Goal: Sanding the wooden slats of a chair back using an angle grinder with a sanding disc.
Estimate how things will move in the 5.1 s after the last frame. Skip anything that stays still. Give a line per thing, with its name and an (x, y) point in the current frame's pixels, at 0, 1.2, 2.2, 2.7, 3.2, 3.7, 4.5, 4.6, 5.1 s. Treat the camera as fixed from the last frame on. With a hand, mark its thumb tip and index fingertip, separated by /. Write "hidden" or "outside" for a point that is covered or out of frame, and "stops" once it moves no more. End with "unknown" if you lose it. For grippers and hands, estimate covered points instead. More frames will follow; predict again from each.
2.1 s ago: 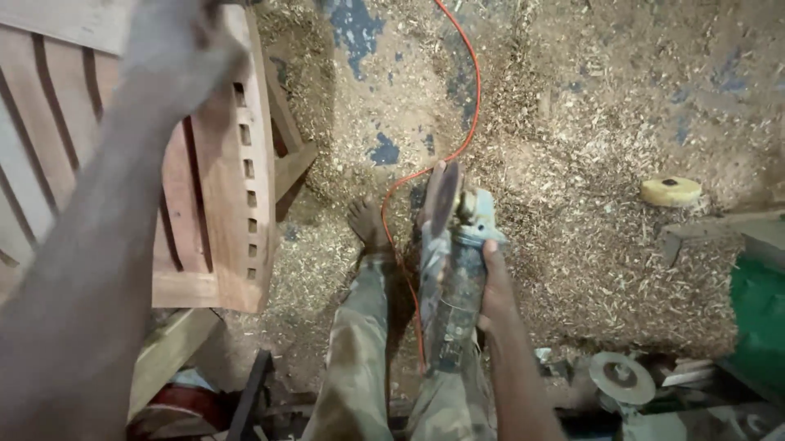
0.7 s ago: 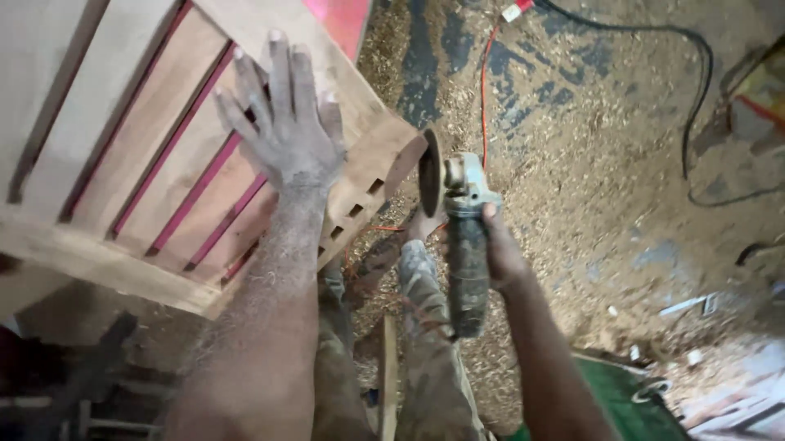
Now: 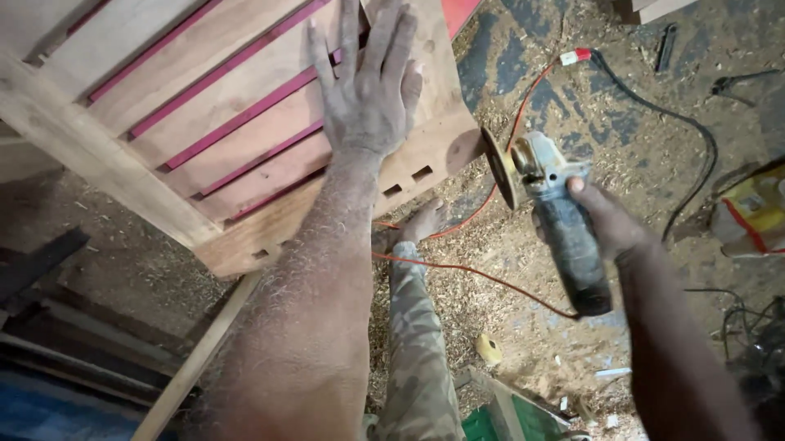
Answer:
angle grinder with sanding disc: (561, 217) (484, 252) (497, 257) (456, 255) (496, 243) (581, 207) (539, 318) (519, 345) (470, 368)
slatted wooden chair back: (227, 80) (286, 60) (282, 51) (322, 79) (298, 24) (282, 33) (313, 54) (348, 79) (400, 82)
left hand: (416, 66)/(406, 11) (429, 63)/(414, 6) (427, 62)/(412, 3) (439, 55)/outside (431, 39)/outside (420, 47)/outside (449, 56)/(466, 9) (482, 92)/(516, 58) (415, 193)/(433, 195)
right hand: (569, 178)/(539, 196) (522, 230)/(475, 226) (535, 233)/(486, 230) (497, 242)/(448, 229) (532, 222)/(482, 217) (583, 164)/(555, 190) (577, 307)/(536, 290) (554, 337)/(515, 317) (506, 366)/(475, 341)

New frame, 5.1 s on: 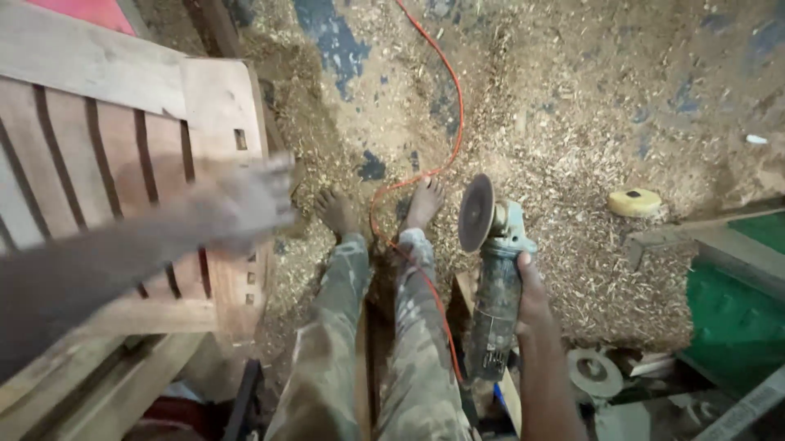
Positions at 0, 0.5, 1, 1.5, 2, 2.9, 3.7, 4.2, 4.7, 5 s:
angle grinder with sanding disc: (498, 282) (511, 263) (475, 256) (384, 181) (395, 168) (419, 161) (350, 176) (373, 173) (412, 167) (365, 208)
slatted wooden chair back: (92, 178) (110, 135) (60, 76) (29, 50) (16, 17) outside outside outside outside outside
left hand: (247, 217)/(279, 194) (319, 186)/(316, 177) (206, 168)/(144, 119) (136, 10)/outside (141, 7)/outside (134, 2)/outside outside outside outside (118, 6)/outside
right hand: (528, 250)/(487, 251) (541, 240)/(496, 241) (498, 223)/(459, 222) (415, 130)/(372, 145) (425, 116)/(382, 135) (428, 116)/(399, 142) (384, 142)/(333, 166) (401, 135)/(362, 146) (419, 134)/(393, 147) (398, 171)/(352, 180)

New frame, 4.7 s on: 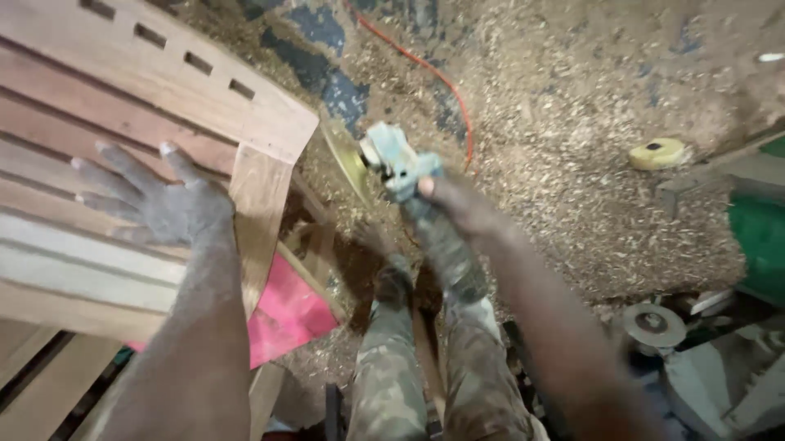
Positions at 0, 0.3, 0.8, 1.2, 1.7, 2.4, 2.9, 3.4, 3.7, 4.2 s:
angle grinder with sanding disc: (423, 206) (394, 246) (356, 232) (398, 213) (431, 178) (345, 253) (350, 223) (338, 234) (359, 226) (435, 170)
slatted wooden chair back: (80, 159) (87, 170) (89, 179) (107, 195) (108, 208) (75, 166) (110, 149) (108, 144) (101, 149) (63, 180)
left hand: (167, 139)/(100, 140) (175, 149)/(108, 151) (181, 151)/(114, 148) (181, 158)/(114, 156) (185, 157)/(120, 156) (191, 146)/(127, 142) (178, 136)/(114, 135) (178, 136)/(117, 136) (176, 141)/(114, 143) (172, 156)/(105, 153)
right hand: (420, 181)/(403, 191) (413, 210)/(377, 225) (384, 195)/(345, 206) (410, 176)/(385, 194) (421, 141)/(407, 161) (380, 217)/(340, 232) (387, 194)/(345, 205) (368, 204)/(330, 215) (384, 197)/(350, 210) (413, 137)/(416, 156)

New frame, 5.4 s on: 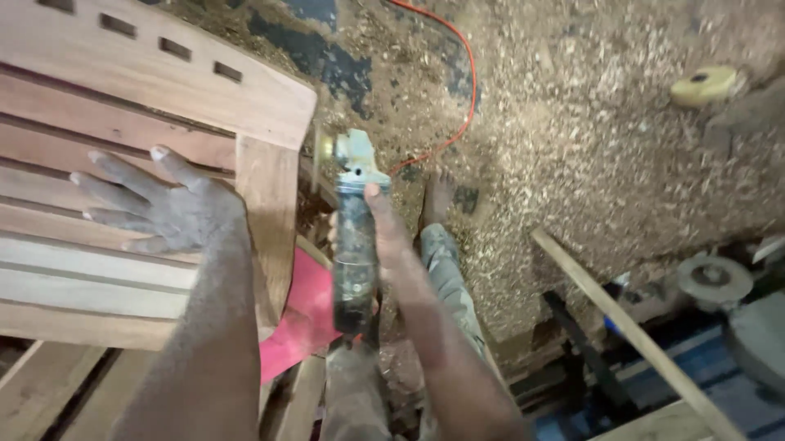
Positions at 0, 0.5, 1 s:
angle grinder with sanding disc: (355, 220) (420, 128) outside
slatted wooden chair back: (86, 165) (18, 208) (55, 262)
left hand: (151, 146)/(86, 153) (138, 166)/(67, 171) (177, 182)/(109, 194)
right hand: (378, 186)/(341, 212) (404, 93)/(395, 103) outside

